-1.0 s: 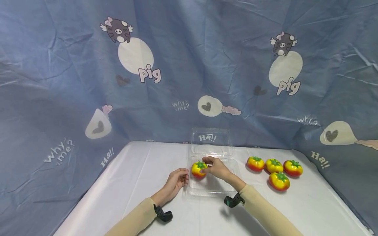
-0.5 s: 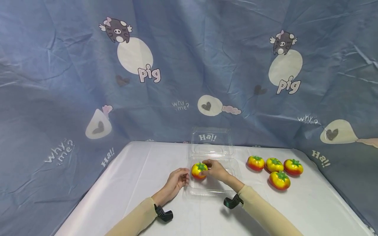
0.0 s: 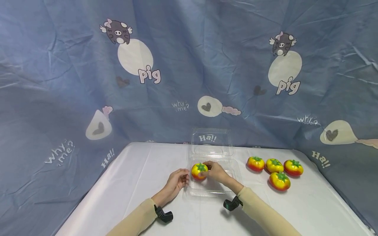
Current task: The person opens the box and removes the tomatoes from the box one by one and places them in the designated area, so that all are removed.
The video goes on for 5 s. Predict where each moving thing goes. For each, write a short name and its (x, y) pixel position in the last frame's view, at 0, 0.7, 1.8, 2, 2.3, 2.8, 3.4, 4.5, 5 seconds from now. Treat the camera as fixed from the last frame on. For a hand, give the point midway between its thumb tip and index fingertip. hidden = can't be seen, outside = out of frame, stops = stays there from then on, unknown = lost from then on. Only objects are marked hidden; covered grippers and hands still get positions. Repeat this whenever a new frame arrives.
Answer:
yellow-red tomato: (200, 172) (200, 172) (201, 171) (202, 171) (206, 171) (213, 171) (220, 172) (248, 178) (261, 184)
right hand: (197, 170) (198, 170) (199, 169) (200, 169) (203, 169) (211, 169) (218, 169) (247, 175) (261, 181)

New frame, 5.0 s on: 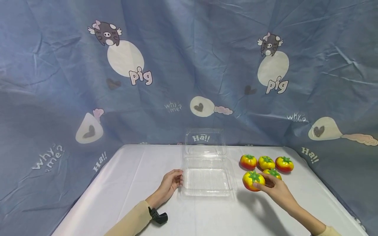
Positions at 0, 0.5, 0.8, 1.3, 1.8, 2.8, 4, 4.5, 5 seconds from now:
yellow-red tomato: (253, 181) (264, 186) (270, 188) (275, 190) (279, 192) stops
right hand: (253, 178) (265, 184) (270, 185) (274, 187) (279, 189) (279, 192) (278, 192) (279, 189) (282, 185)

